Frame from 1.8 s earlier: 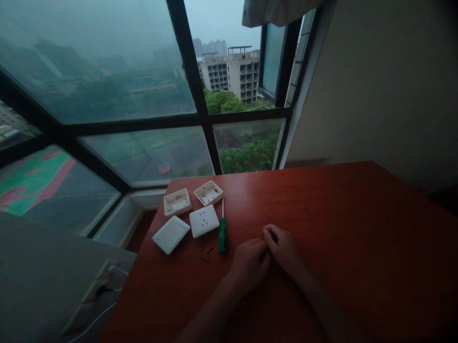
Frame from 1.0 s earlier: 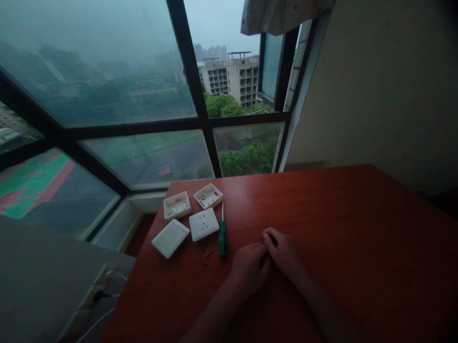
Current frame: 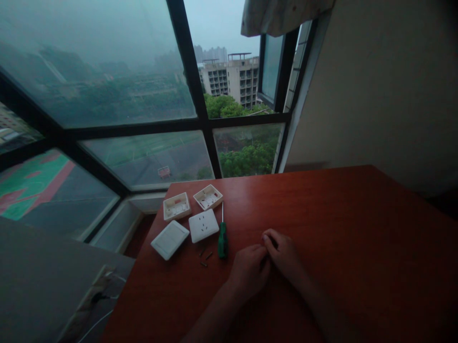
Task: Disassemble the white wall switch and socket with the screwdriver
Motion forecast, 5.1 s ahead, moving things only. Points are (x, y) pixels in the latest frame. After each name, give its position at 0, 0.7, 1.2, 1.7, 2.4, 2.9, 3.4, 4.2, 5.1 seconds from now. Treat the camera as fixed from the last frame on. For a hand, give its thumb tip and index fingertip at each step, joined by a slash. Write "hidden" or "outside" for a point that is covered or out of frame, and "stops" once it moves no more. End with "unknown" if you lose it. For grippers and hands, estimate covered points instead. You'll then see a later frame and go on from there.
left hand: (266, 261)/(272, 263) (267, 262)/(272, 263) (266, 262)/(271, 263) (267, 261)/(271, 264) (267, 262)/(271, 264) (267, 262)/(272, 263) (267, 262)/(271, 263) (249, 259)/(255, 257) (213, 204)/(212, 206)
right hand: (266, 237)/(263, 243) (266, 237)/(263, 243) (265, 237)/(263, 243) (266, 237)/(263, 244) (266, 237)/(263, 243) (266, 237)/(263, 243) (266, 237)/(263, 243) (263, 239)/(259, 244) (221, 247)/(224, 224)

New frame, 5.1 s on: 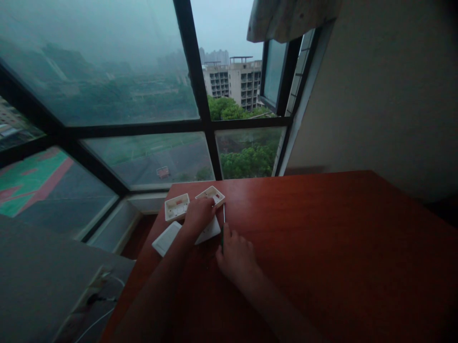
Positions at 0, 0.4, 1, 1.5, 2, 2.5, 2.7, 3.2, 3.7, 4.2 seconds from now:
green-handled screwdriver: (224, 232) (254, 227) (284, 228) (278, 227) (285, 227) (280, 230) (278, 231) (289, 232) (306, 310) (302, 306)
white open mounting box: (211, 197) (224, 197) (264, 231) (268, 242) stops
white wall socket: (210, 230) (210, 230) (210, 230) (210, 230) (210, 230) (210, 226) (211, 227) (242, 259) (245, 264) (246, 264)
left hand: (214, 206)/(213, 208) (230, 203)/(226, 208) (274, 271)/(280, 251) (253, 270)/(263, 257) (208, 240)/(212, 213) (207, 238)/(215, 214) (207, 239)/(216, 215) (244, 273)/(241, 236) (251, 278)/(243, 241) (253, 278)/(246, 241)
right hand: (222, 249)/(225, 226) (259, 229)/(252, 231) (278, 232)/(279, 226) (273, 230)/(271, 221) (280, 227)/(279, 225) (274, 235)/(275, 231) (273, 236)/(273, 231) (284, 237)/(280, 233) (306, 322)/(294, 301) (302, 318)/(290, 299)

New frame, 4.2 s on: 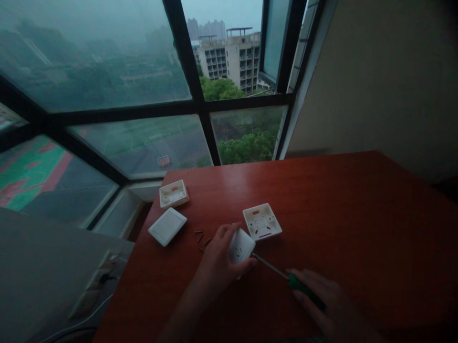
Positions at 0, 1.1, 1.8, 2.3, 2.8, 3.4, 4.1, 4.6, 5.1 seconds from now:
green-handled screwdriver: (297, 283) (294, 283) (288, 281) (275, 247) (262, 241) (260, 243) (257, 247) stops
white wall socket: (240, 248) (240, 240) (238, 238) (238, 245) (242, 251) (244, 252) (246, 255) (240, 252) (240, 256)
left hand: (250, 260)/(242, 225) (239, 258)/(243, 228) (238, 254)/(243, 226) (250, 256)/(242, 223) (255, 264)/(247, 225) (254, 267)/(249, 228) (253, 269)/(253, 232) (252, 262)/(247, 229) (252, 272)/(248, 231)
right hand: (297, 293)/(286, 277) (293, 289)/(286, 278) (285, 285)/(281, 293) (263, 253)/(262, 248) (248, 248)/(244, 237) (251, 255)/(243, 241) (256, 264)/(241, 244) (251, 254)/(240, 236) (251, 261)/(242, 231)

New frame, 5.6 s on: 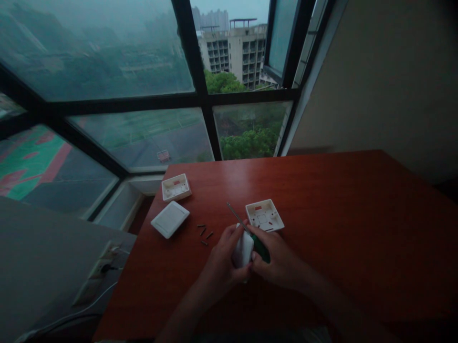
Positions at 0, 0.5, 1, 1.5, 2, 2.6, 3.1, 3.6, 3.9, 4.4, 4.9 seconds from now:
green-handled screwdriver: (256, 243) (267, 240) (259, 244) (266, 243) (268, 245) (279, 252) (277, 256) (267, 247) (261, 243) (247, 237) (258, 232)
white wall socket: (244, 249) (237, 240) (241, 243) (242, 242) (248, 244) (250, 252) (251, 250) (251, 267) (244, 265) (230, 265) (203, 272)
left hand: (249, 264)/(250, 225) (244, 243)/(240, 219) (245, 236)/(244, 221) (244, 235)/(244, 218) (254, 261)/(244, 219) (246, 257)/(246, 256) (242, 256)/(245, 231) (251, 313)/(260, 239) (249, 302)/(248, 239) (235, 293)/(232, 238) (210, 295)/(207, 243)
right hand: (253, 257)/(240, 226) (250, 246)/(252, 243) (247, 257)/(249, 248) (257, 250)/(252, 237) (255, 251)/(257, 244) (263, 251)/(265, 247) (261, 257)/(265, 256) (256, 252)/(255, 248) (258, 250)/(251, 238) (258, 247)/(247, 232) (224, 252)/(221, 247)

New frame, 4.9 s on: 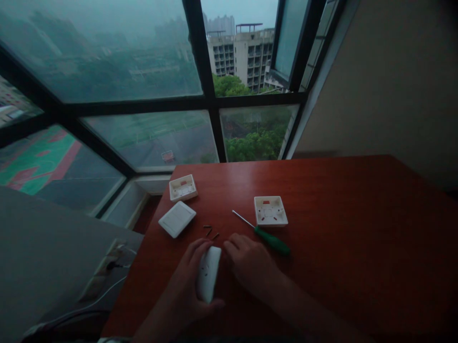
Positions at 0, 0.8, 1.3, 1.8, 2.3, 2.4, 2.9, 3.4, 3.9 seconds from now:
white wall socket: (208, 272) (221, 263) (250, 268) (250, 269) (249, 268) (248, 268) (249, 278) (246, 275) (234, 267)
left hand: (215, 296)/(213, 244) (233, 285)/(223, 236) (265, 305)/(255, 242) (265, 309)/(255, 242) (259, 297)/(256, 244) (257, 295)/(257, 244) (254, 304)/(260, 254) (256, 304)/(257, 250) (248, 299)/(240, 238)
right hand: (230, 253)/(226, 249) (245, 250)/(240, 247) (263, 258)/(257, 257) (265, 259)/(260, 259) (266, 263)/(262, 268) (267, 263)/(262, 267) (268, 276)/(262, 279) (262, 273)/(256, 277) (249, 252)/(243, 252)

